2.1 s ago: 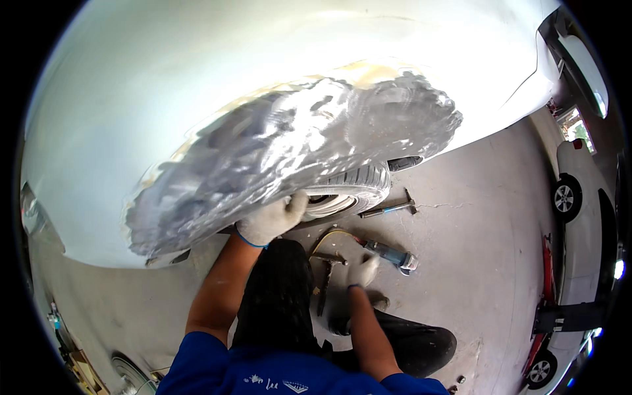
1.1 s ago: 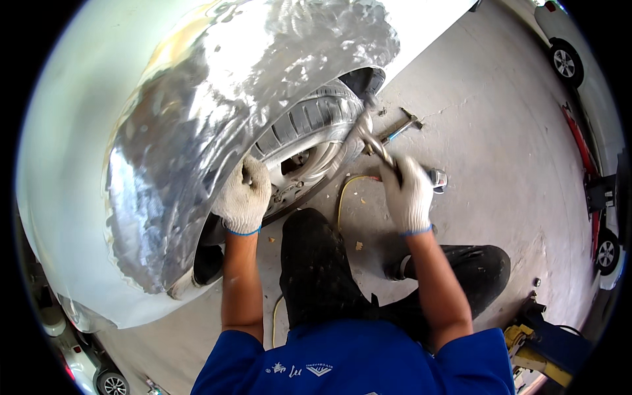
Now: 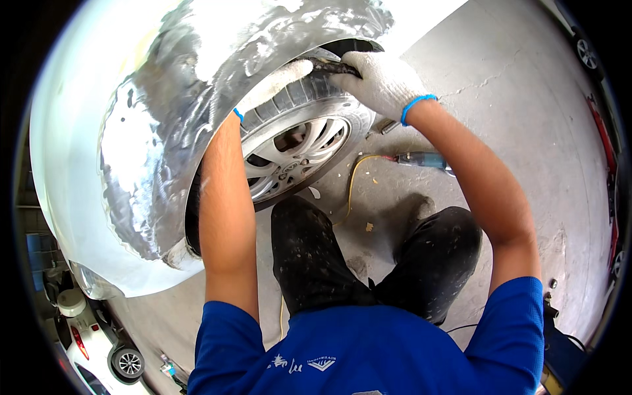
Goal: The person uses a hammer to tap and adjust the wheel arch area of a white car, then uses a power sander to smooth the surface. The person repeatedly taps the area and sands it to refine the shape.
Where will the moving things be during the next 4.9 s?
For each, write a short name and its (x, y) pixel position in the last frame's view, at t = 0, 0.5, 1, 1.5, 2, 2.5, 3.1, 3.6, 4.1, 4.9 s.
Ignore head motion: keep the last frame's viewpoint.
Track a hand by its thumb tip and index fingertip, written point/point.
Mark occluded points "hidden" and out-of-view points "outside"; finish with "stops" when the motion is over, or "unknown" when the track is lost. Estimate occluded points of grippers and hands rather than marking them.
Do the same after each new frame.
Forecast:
body hammer with dark worn handle: (342, 68) (346, 68) (345, 63) (330, 62) (330, 66) (334, 59) (334, 52) (335, 58) (337, 59) (324, 64)
left hand: (297, 68)/(300, 63) (315, 59)/(315, 52) (293, 67)/(290, 61) (286, 77)/(284, 73) (288, 68)/(274, 55) (291, 74)/(270, 52) (294, 74)/(275, 53) (287, 82)/(281, 66) (306, 90)/(300, 73) (303, 82)/(295, 64)
right hand: (342, 79)/(351, 72) (350, 76)/(366, 75) (346, 74)/(362, 72) (335, 75)/(348, 71) (334, 78)/(351, 73) (335, 75)/(350, 68) (330, 65)/(342, 60) (334, 78)/(348, 74) (358, 74)/(377, 70) (346, 69)/(374, 69)

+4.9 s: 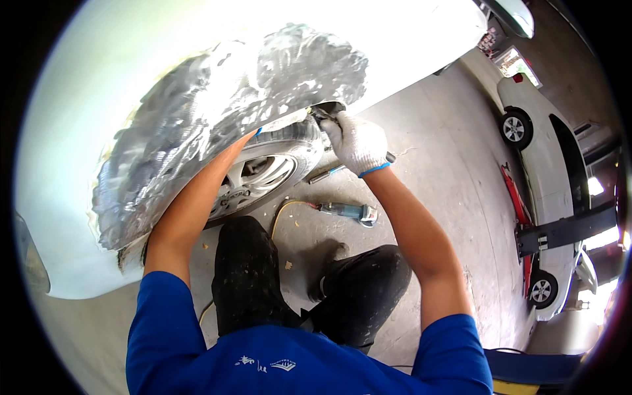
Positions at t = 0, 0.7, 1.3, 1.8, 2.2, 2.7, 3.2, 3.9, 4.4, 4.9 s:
body hammer with dark worn handle: (325, 116) (306, 127) (294, 132) (278, 129) (295, 133) (301, 131) (310, 125) (302, 133) (308, 121) (313, 125)
left hand: (281, 121)/(278, 103) (285, 100)/(280, 81) (280, 61)/(274, 45) (259, 62)/(254, 45) (260, 75)/(255, 57) (281, 132)/(295, 117) (245, 106)/(255, 97) (248, 120)/(253, 101) (244, 114)/(241, 113) (250, 117)/(246, 114)
right hand: (325, 122)/(342, 128) (308, 136)/(314, 148) (296, 141)/(300, 157) (276, 139)/(282, 150) (298, 142)/(299, 153) (304, 141)/(305, 154) (312, 132)/(320, 138) (306, 142)/(314, 144) (307, 127)/(318, 135) (313, 133)/(323, 135)

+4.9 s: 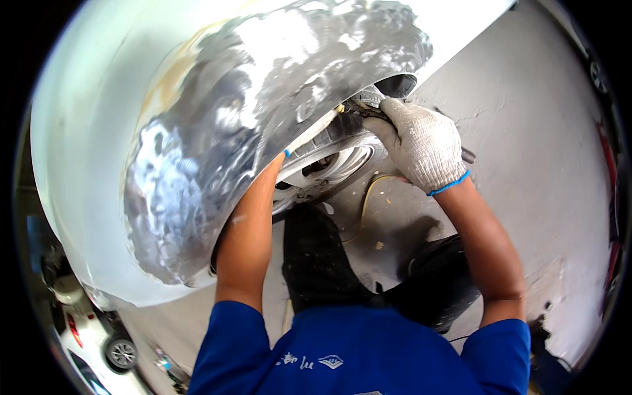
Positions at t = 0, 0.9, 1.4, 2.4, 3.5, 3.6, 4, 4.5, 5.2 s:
body hammer with dark worn handle: (369, 112) (380, 98) (374, 87) (381, 99) (396, 98) (395, 98) (382, 111) (385, 112) (395, 101)
left hand: (303, 107)/(302, 100) (325, 115)/(323, 106) (330, 92)/(330, 86) (358, 109)/(358, 96) (378, 108)/(377, 95) (378, 108)/(377, 96) (351, 105)/(352, 98) (338, 106)/(337, 97) (371, 107)/(369, 100)
right hand: (370, 124)/(386, 121) (369, 107)/(397, 107) (369, 92)/(385, 94) (396, 107)/(415, 104) (403, 110)/(420, 116) (404, 111)/(420, 117) (387, 123)/(400, 127) (385, 123)/(397, 127) (402, 114)/(415, 121)

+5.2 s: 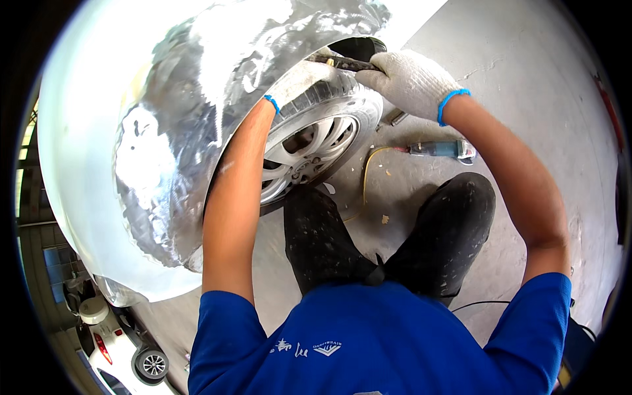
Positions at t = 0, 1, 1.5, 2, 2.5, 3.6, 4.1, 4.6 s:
body hammer with dark worn handle: (354, 65) (342, 67) (340, 69) (355, 64) (351, 49) (358, 56) (359, 59) (335, 64)
left hand: (335, 78)/(335, 72) (318, 72)/(316, 79) (316, 74)/(314, 74) (327, 76)/(321, 70) (331, 48)/(319, 48) (342, 45)/(335, 49) (342, 46)/(339, 50) (309, 54)/(314, 54)
right hand: (361, 76)/(381, 81) (340, 77)/(353, 75) (343, 76)/(354, 73) (366, 71)/(379, 74) (361, 51)/(375, 47) (361, 60)/(373, 59) (362, 65)/(377, 66) (345, 71)/(359, 72)

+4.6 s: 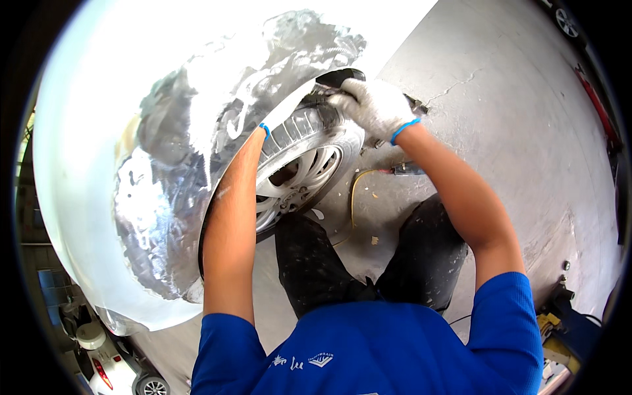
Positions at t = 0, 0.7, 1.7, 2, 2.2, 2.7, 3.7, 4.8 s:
body hammer with dark worn handle: (330, 93) (359, 78) (360, 88) (355, 85) (362, 89) (339, 88) (342, 91) (334, 83)
left hand: (305, 81)/(311, 81) (356, 74)/(355, 69) (338, 82)/(338, 73) (339, 74)/(338, 72) (341, 79)/(343, 75) (320, 81)/(317, 71) (310, 84)/(308, 82) (315, 68)/(301, 67)
right hand: (339, 100)/(353, 100) (363, 89)/(373, 87) (359, 96)/(372, 98) (355, 94)/(369, 96) (361, 99)/(377, 102) (337, 97)/(352, 95) (340, 97)/(338, 87) (334, 90)/(332, 89)

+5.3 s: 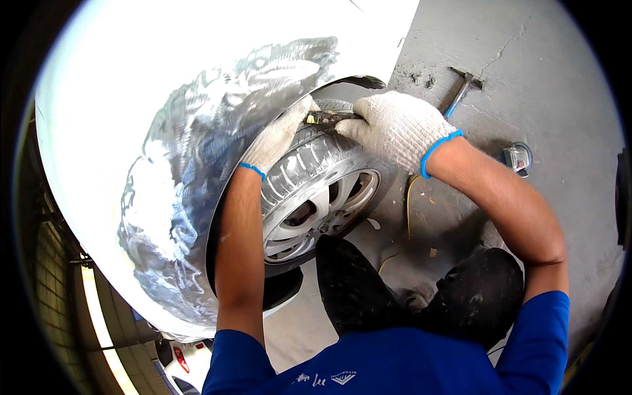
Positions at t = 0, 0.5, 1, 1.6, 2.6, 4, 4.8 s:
body hammer with dark worn handle: (338, 118) (334, 103) (336, 110) (345, 113) (348, 118) (320, 172) (280, 193)
left hand: (308, 98)/(317, 111) (314, 89)/(312, 96) (311, 93)/(313, 91) (322, 91)/(330, 103) (327, 94)/(333, 102) (285, 176)/(262, 152) (286, 130)/(296, 116)
right hand: (346, 125)/(369, 126) (349, 106)/(371, 97) (351, 114)/(379, 108) (355, 120)/(384, 120) (352, 129)/(377, 129) (327, 172)/(367, 199) (286, 199)/(298, 225)

